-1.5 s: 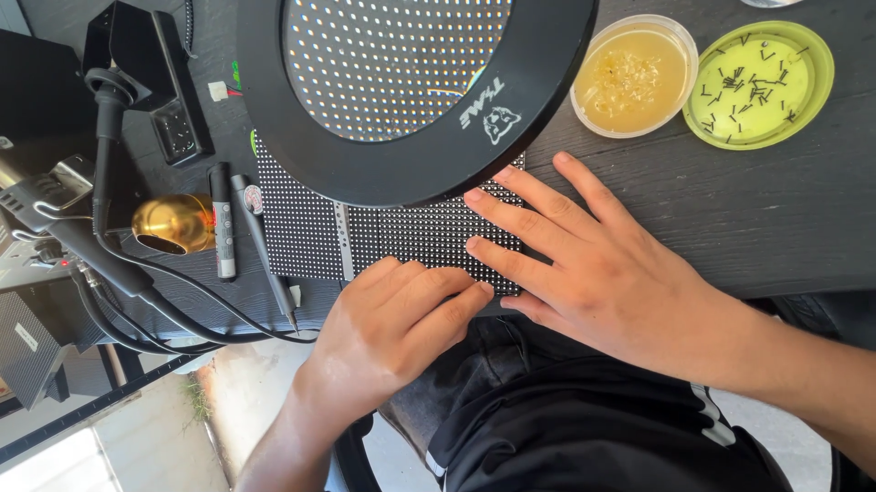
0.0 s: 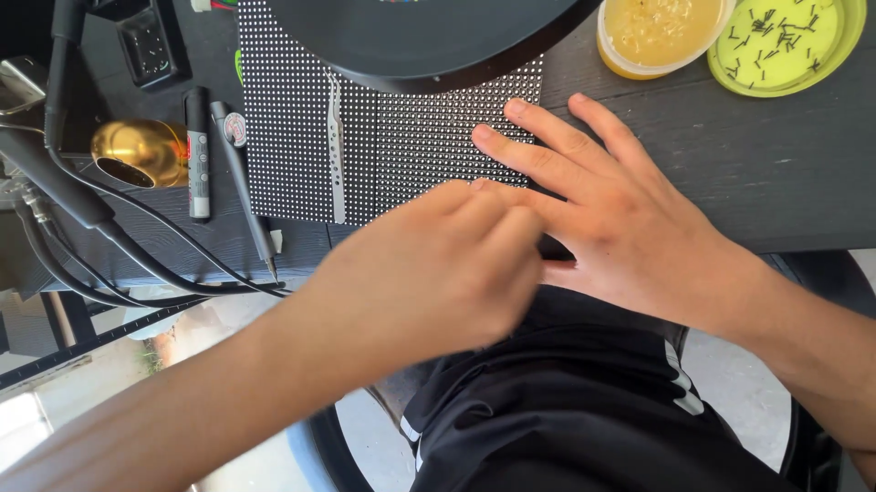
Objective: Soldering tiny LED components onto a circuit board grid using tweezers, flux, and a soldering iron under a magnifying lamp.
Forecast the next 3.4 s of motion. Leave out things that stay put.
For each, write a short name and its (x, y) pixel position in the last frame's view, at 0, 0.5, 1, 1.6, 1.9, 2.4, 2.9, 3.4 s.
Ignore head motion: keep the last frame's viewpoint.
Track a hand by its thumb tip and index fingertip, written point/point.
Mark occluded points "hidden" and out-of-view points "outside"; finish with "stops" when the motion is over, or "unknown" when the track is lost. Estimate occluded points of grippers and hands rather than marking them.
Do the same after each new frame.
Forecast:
left hand: (487, 236)/(477, 282) (486, 227)/(480, 235) (480, 223)/(478, 239) (506, 249)/(469, 301) (511, 255)/(506, 267) (519, 281)/(495, 308) (446, 256)/(480, 231) (414, 247)/(380, 248)

